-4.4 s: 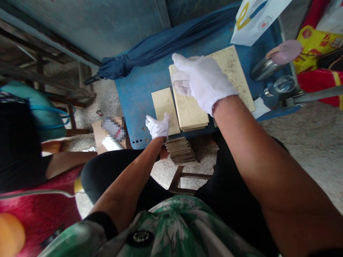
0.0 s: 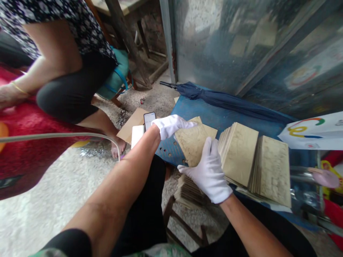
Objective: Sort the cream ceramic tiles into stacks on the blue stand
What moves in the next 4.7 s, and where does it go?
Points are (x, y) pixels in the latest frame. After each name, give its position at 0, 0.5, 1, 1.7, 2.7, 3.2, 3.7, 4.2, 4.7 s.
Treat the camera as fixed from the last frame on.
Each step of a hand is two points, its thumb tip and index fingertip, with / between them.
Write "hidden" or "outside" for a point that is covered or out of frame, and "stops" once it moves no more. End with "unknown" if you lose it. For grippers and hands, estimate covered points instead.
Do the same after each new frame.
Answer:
cream ceramic tile: (195, 141) (183, 142) (196, 138) (192, 151) (189, 151) stops
right hand: (180, 166)/(210, 138) (184, 155)/(211, 133) (198, 132)/(217, 133) (195, 141)/(220, 141) (203, 157)/(207, 156) (197, 221)/(198, 219) (191, 223)/(194, 202) (190, 220)/(195, 201) (186, 216)/(195, 202)

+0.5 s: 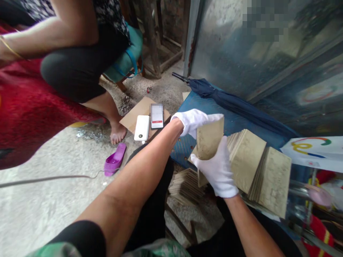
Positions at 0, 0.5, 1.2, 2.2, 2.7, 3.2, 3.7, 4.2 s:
cream ceramic tile: (209, 144) (208, 139) (199, 151) stops
right hand: (193, 154)/(223, 136) (206, 133)/(224, 136) (199, 140)/(224, 145) (208, 159)/(211, 157) (193, 219)/(193, 216) (187, 219)/(191, 200) (185, 217)/(192, 199) (182, 213)/(191, 200)

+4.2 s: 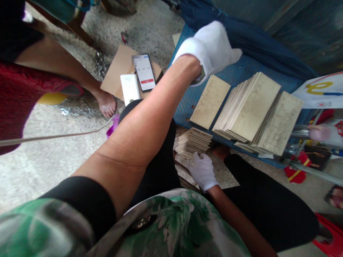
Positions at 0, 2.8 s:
left hand: (244, 52)/(221, 43) (230, 59)/(213, 71)
right hand: (188, 164)/(195, 154) (198, 98)/(226, 85)

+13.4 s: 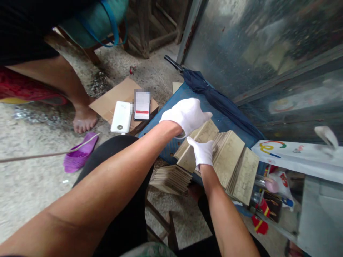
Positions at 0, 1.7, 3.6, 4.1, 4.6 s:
cream ceramic tile: hidden hidden (179, 194) (230, 166) (217, 148)

